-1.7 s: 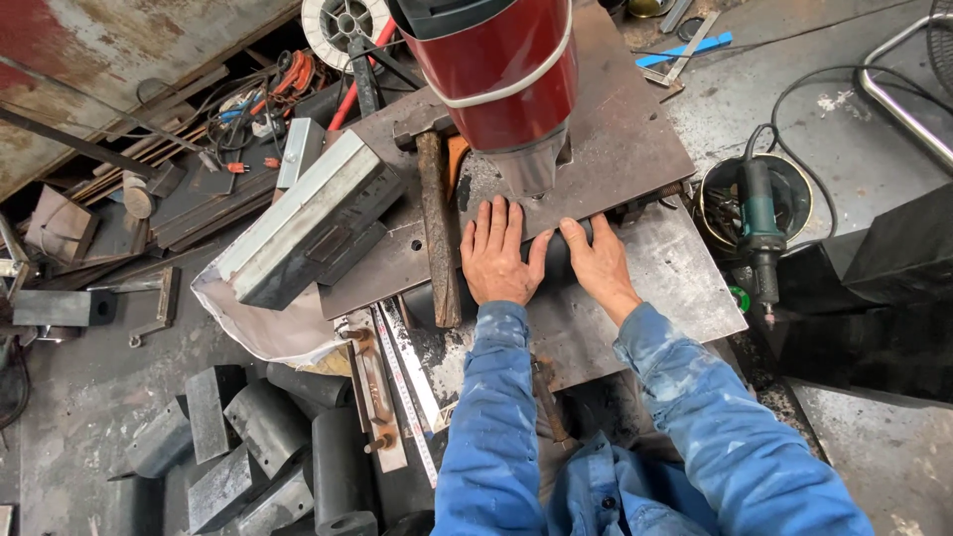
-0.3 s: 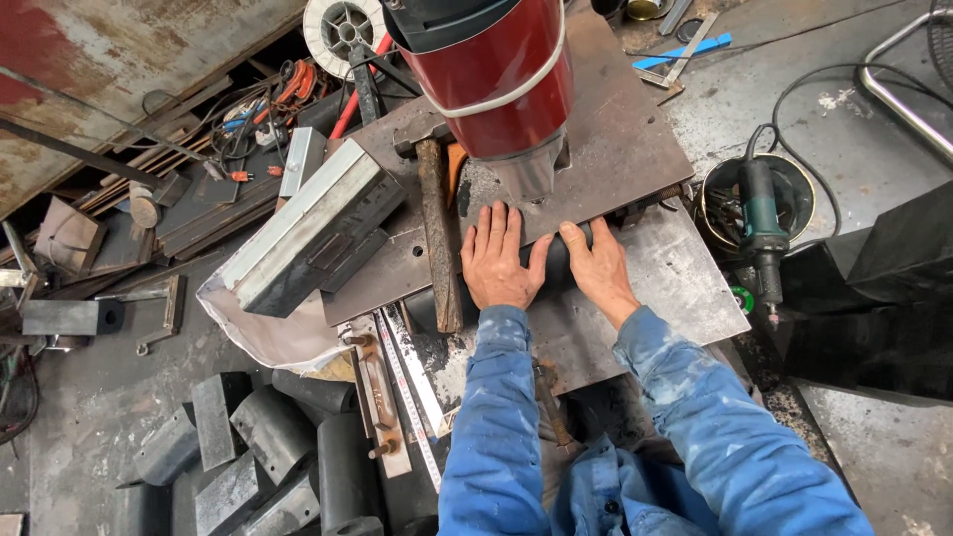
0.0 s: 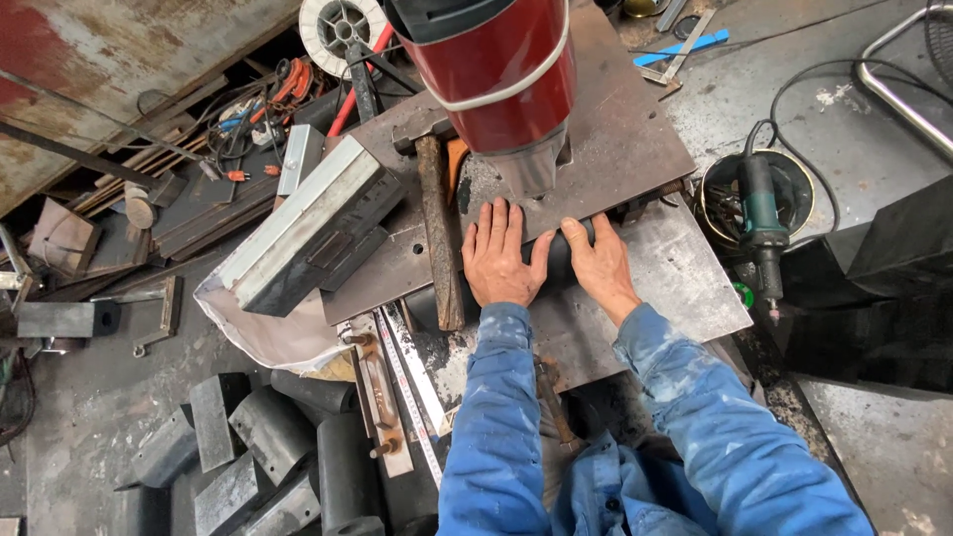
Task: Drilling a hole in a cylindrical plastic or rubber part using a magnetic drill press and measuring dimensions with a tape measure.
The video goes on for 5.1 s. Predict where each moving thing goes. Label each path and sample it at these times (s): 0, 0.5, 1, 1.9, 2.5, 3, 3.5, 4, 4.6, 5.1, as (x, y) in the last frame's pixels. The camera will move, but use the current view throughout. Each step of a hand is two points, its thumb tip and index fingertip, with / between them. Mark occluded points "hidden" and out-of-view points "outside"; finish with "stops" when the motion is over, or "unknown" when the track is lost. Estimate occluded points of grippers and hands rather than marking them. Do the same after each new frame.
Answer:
black cylindrical rubber part: (514, 280) (514, 281) (516, 279) (517, 279) (529, 281) (542, 291) (542, 291) (542, 291) (519, 284) (517, 286)
wooden-handled hammer: (436, 214) (436, 214) (436, 214) (436, 214) (436, 214) (445, 205) (467, 305) (706, 353) (756, 242) (682, 226)
left hand: (547, 232)/(513, 207) (548, 231)/(515, 206) (549, 231)/(516, 208) (550, 230)/(516, 206) (537, 262)/(515, 247) (471, 270)/(435, 261) (498, 402)/(465, 378) (603, 401)/(589, 378) (534, 253)/(514, 235) (537, 252)/(514, 236)
right hand: (568, 219)/(577, 208) (568, 220)/(579, 208) (570, 220)/(582, 207) (570, 219)/(584, 203) (593, 257)/(607, 229) (628, 329)/(621, 309) (647, 330)/(631, 309) (774, 327)/(764, 327) (813, 240)/(830, 223) (711, 213)/(722, 200)

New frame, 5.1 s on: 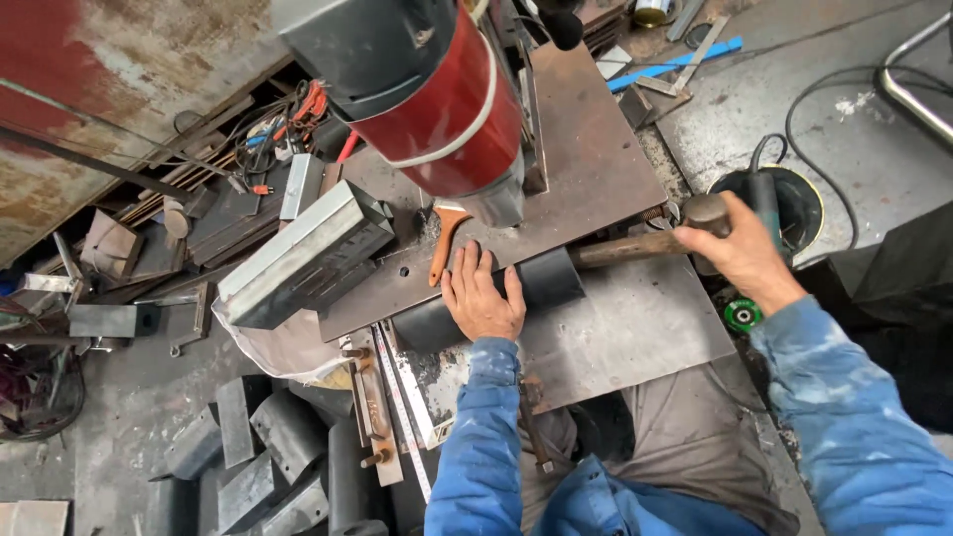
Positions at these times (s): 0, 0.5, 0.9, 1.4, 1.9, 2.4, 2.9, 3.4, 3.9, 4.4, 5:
black cylindrical rubber part: (491, 301) (487, 301) (486, 304) (485, 303) (484, 303) (486, 304) (486, 304) (488, 305) (489, 304) (484, 304) (467, 323)
wooden-handled hammer: (655, 243) (645, 245) (645, 250) (649, 254) (650, 255) (648, 258) (649, 260) (651, 259) (650, 256) (663, 244) (694, 406)
left hand: (509, 268)/(486, 253) (515, 263)/(481, 246) (519, 264)/(484, 246) (518, 265)/(483, 245) (526, 265)/(484, 247) (531, 265)/(487, 247) (532, 265)/(488, 248) (532, 266)/(488, 247) (531, 264)/(488, 245) (525, 265)/(482, 248) (628, 453)/(598, 399)
right hand: (678, 232)/(692, 218) (662, 228)/(675, 223) (671, 233)/(685, 220) (671, 239)/(688, 224) (673, 241)/(689, 225) (675, 242)/(690, 226) (676, 244)/(692, 229) (676, 244)/(693, 228) (676, 240)/(693, 226) (698, 217)/(711, 205) (728, 364)/(750, 336)

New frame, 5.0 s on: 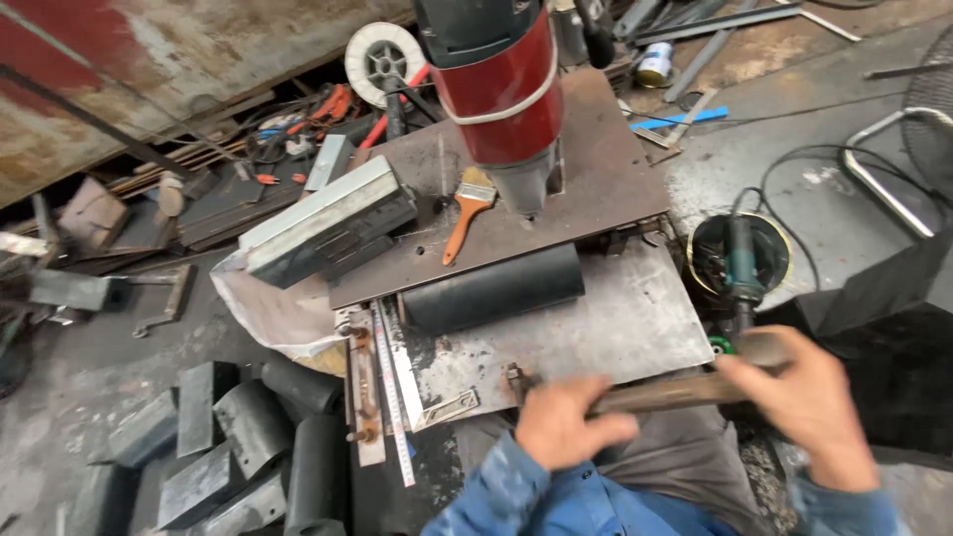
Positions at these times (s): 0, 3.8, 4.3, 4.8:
wooden-handled hammer: (692, 387) (428, 236) stops
red magnetic drill press with feed handle: (502, 97) hidden (509, 8) (453, 39)
left hand: (628, 422)/(604, 374) (522, 260)/(504, 235) (526, 262)/(508, 238) (613, 305)/(602, 279)

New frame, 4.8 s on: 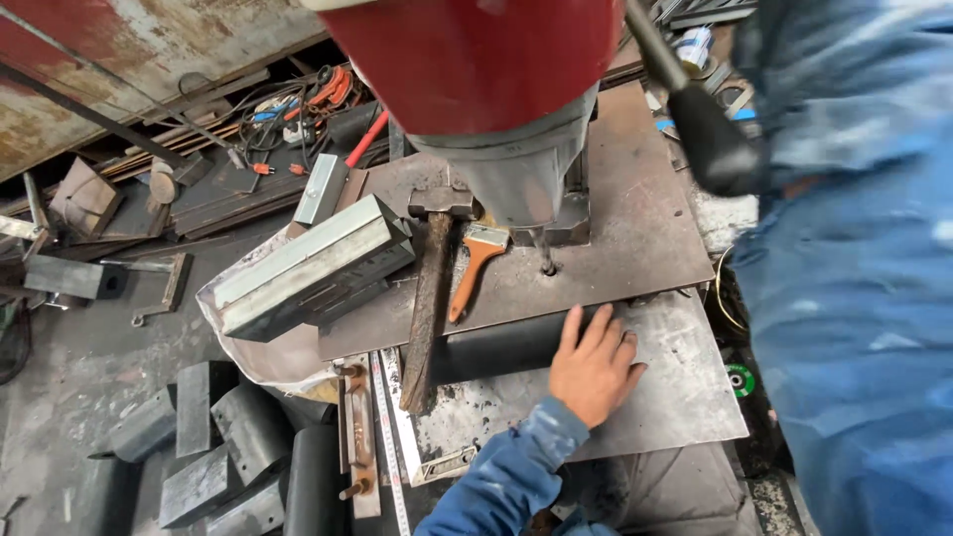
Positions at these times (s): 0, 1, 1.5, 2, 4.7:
black cylindrical rubber part: (521, 345) (540, 359) (565, 365) (600, 369) (600, 369)
red magnetic drill press with feed handle: (476, 60) (481, 113) (496, 111) (482, 107) (432, 12)
left hand: (641, 367)/(631, 336) (652, 459)/(641, 441) (734, 469)/(720, 402) (615, 247)/(591, 200) (678, 81)/(677, 99)
right hand: (923, 4)/(911, 1) (648, 60)/(628, 112) (673, 60)/(643, 120) (670, 71)/(641, 122) (515, 496)/(511, 480)

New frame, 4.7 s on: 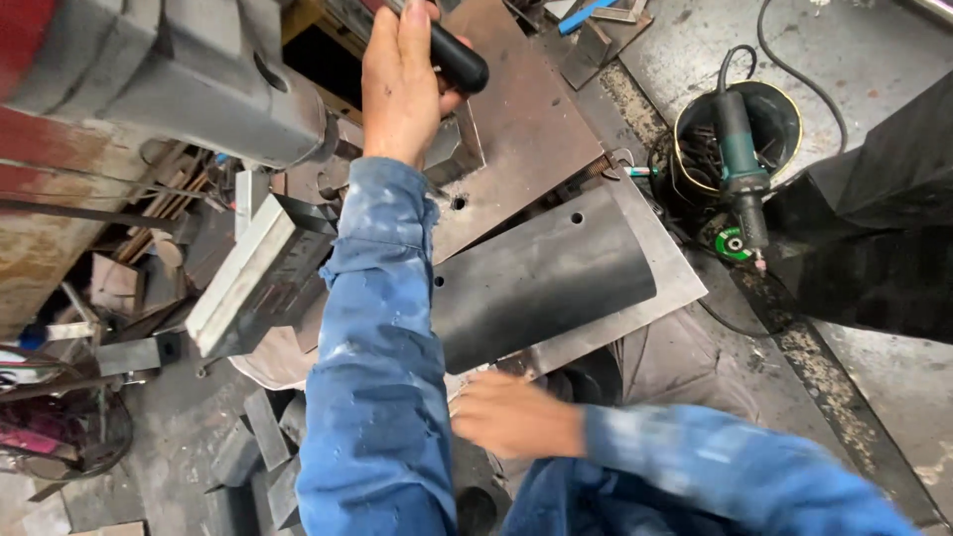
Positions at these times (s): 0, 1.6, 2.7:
black cylindrical rubber part: (536, 280) (462, 296) (407, 303)
red magnetic drill press with feed handle: (127, 52) (30, 87) (86, 54)
left hand: (410, 6)/(433, 20) (415, 26)/(439, 36) (479, 260)/(445, 239)
right hand: (473, 433)/(465, 421) (490, 292)/(511, 233) outside

